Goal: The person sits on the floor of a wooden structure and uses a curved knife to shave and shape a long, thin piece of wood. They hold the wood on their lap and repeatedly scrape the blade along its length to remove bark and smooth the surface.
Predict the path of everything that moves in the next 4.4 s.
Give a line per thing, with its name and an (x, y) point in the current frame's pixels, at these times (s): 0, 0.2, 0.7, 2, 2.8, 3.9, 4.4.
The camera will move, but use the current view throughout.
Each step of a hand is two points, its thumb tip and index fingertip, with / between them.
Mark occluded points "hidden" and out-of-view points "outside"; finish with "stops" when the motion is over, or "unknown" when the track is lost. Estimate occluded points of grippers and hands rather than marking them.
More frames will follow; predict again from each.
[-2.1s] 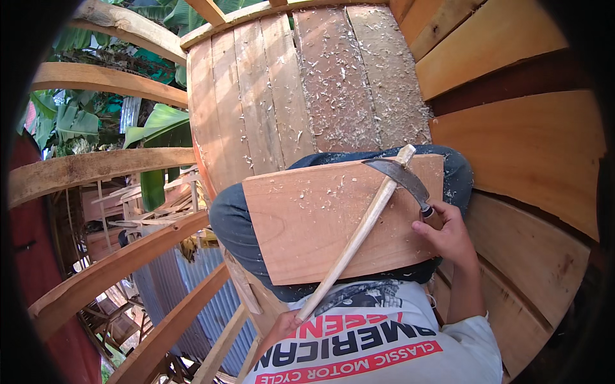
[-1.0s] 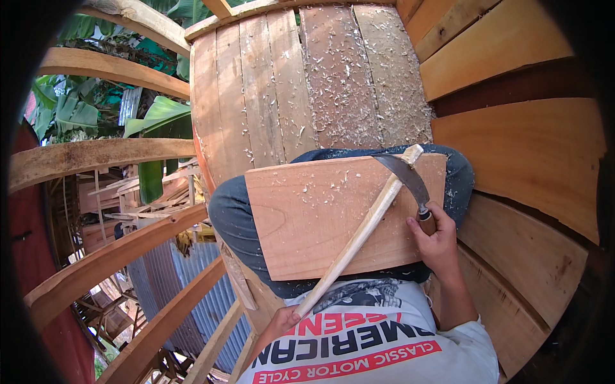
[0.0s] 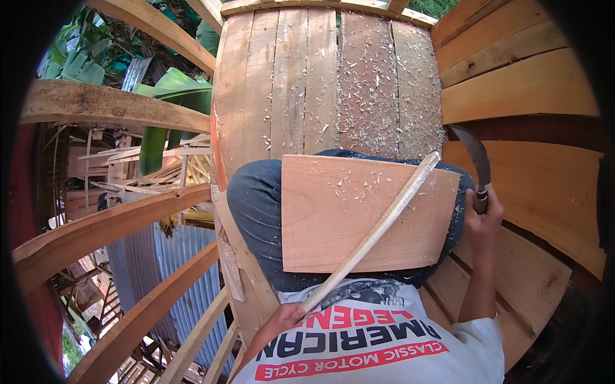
curved knife with wooden handle: (481, 168) (413, 219) (421, 213) (510, 174) (483, 182) (472, 191) (413, 204)
long pale strip of wood: (375, 235) (384, 239) (389, 244) (380, 245) (410, 179) (427, 188) (354, 200)
left hand: (304, 307)/(308, 313) (307, 307)/(309, 313) (305, 304)/(311, 316) (296, 301)/(301, 309) (326, 287)/(309, 269) (406, 263)/(383, 222) (330, 272)/(308, 259)
right hand: (468, 191)/(475, 197) (419, 243)/(426, 239) (420, 241)/(431, 236) (480, 206)/(485, 220) (422, 201)/(438, 216) (423, 197)/(437, 210) (411, 222)/(424, 231)

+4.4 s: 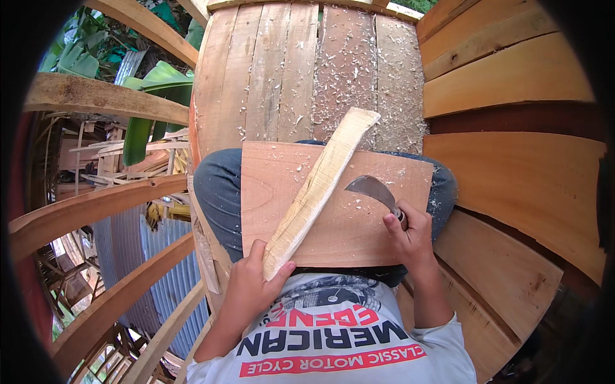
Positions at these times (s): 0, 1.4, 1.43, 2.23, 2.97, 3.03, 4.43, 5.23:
curved knife with wooden handle: (382, 195) (375, 203) (371, 208) (347, 234) (380, 199) (385, 199) (366, 192) (358, 185)
long pale strip of wood: (319, 190) (326, 225) (326, 225) (332, 221) (332, 224) (336, 225) (318, 216) (315, 214)
left hand: (293, 263)/(271, 249) (296, 291)/(282, 283) (296, 291)/(282, 283) (297, 292)/(278, 282) (299, 292)/(281, 281) (300, 293)/(281, 280) (292, 281)/(281, 273) (292, 276)/(285, 267)
right hand: (378, 213)/(395, 224) (378, 217)/(406, 221) (373, 223)/(402, 226) (354, 242)/(388, 240) (379, 216)/(408, 220) (387, 209)/(415, 217) (364, 212)/(390, 220) (363, 209)/(385, 212)

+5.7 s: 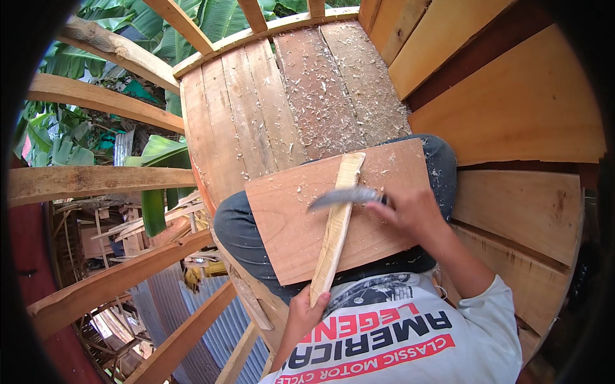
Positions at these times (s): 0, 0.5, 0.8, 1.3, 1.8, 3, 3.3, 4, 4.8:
curved knife with wooden handle: (355, 196) (365, 188) (377, 171) (369, 169) (366, 171) (359, 219) (372, 180) (411, 167) (384, 215)
long pale strip of wood: (336, 228) (340, 228) (346, 225) (344, 223) (346, 224) (356, 228) (356, 230) (339, 235) (380, 170)
left hand: (329, 289)/(323, 286) (327, 290)/(327, 299) (329, 290)/(328, 301) (327, 288)/(328, 301) (327, 288)/(329, 302) (335, 297)/(333, 301) (335, 296)/(333, 300) (325, 307)/(322, 308) (358, 282)/(366, 256)
right hand: (371, 209)/(397, 207) (377, 219)/(396, 211) (383, 199)/(403, 197) (377, 205)/(392, 197) (376, 197)/(395, 194) (378, 204)/(391, 196) (384, 198)/(399, 196) (398, 198)/(404, 206) (396, 215)/(415, 203)

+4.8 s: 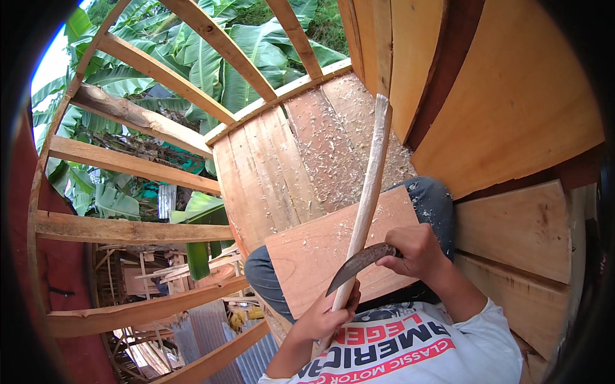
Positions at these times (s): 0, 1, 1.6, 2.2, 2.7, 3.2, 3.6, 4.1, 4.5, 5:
curved knife with wooden handle: (365, 259) (354, 272) (383, 206) (356, 251) (364, 239) (377, 196) (372, 218) (368, 219) (432, 166) (356, 243)
long pale strip of wood: (363, 221) (351, 229) (362, 229) (359, 227) (362, 232) (359, 243) (361, 246) (355, 250) (352, 253) (342, 255)
left hand: (349, 315)/(357, 293) (343, 311)/(336, 285) (349, 311)/(344, 285) (344, 312)/(344, 290) (343, 315)/(345, 295) (341, 319)/(345, 301) (338, 318)/(341, 300) (332, 325)/(337, 304) (329, 327)/(334, 309) (318, 326)/(322, 308)
right hand: (374, 259)/(397, 245) (358, 272)/(390, 250) (379, 222)/(411, 209) (358, 240)/(382, 230) (367, 229)/(388, 219) (372, 215)/(388, 212) (375, 223)/(392, 215) (374, 223)/(390, 217) (417, 178)/(416, 198) (364, 234)/(386, 227)

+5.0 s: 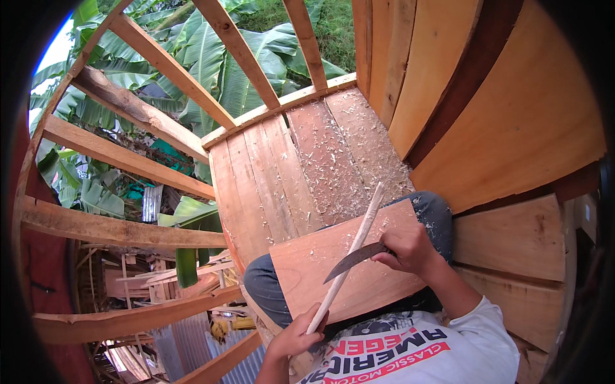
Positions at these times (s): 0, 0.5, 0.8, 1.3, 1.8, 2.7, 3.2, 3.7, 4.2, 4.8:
curved knife with wooden handle: (365, 253) (366, 250) (385, 209) (375, 234) (371, 228) (358, 257) (376, 214) (363, 218) (361, 215) (360, 246)
long pale strip of wood: (346, 266) (347, 266) (348, 265) (347, 259) (339, 258) (344, 268) (345, 261) (330, 265) stops
right hand: (375, 245)/(394, 238) (379, 240)/(399, 232) (393, 211)/(405, 216) (380, 238)/(393, 238) (380, 230)/(396, 230) (371, 242)/(383, 235) (377, 224)/(389, 225) (371, 253)/(376, 247) (379, 244)/(378, 245) (384, 258)/(387, 262)

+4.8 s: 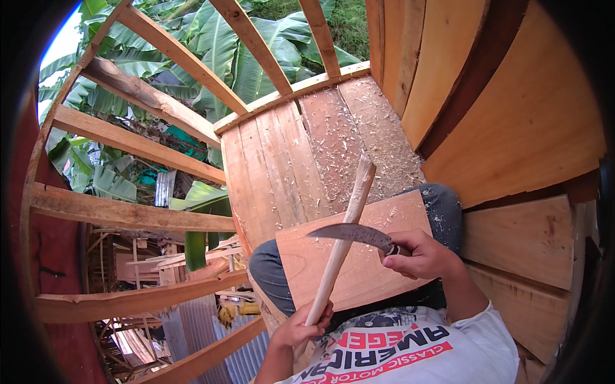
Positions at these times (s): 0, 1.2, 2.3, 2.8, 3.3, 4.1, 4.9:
curved knife with wooden handle: (365, 235) (353, 261) (420, 170) (379, 212) (420, 177) (387, 255) (401, 232)
long pale strip of wood: (338, 252) (351, 252) (321, 249) (344, 215) (361, 228) (356, 281) (366, 283)
left hand: (322, 333)/(329, 313) (321, 336)/(330, 313) (314, 333)/(319, 314) (331, 296)/(317, 275) (325, 305)/(311, 283) (338, 345)/(328, 333) (348, 342)/(332, 337)
right hand: (389, 249)/(392, 253) (388, 249)/(387, 257) (406, 208)/(408, 212) (379, 237)/(386, 238) (400, 211)/(408, 216) (399, 266)/(407, 262) (406, 240)/(430, 241)

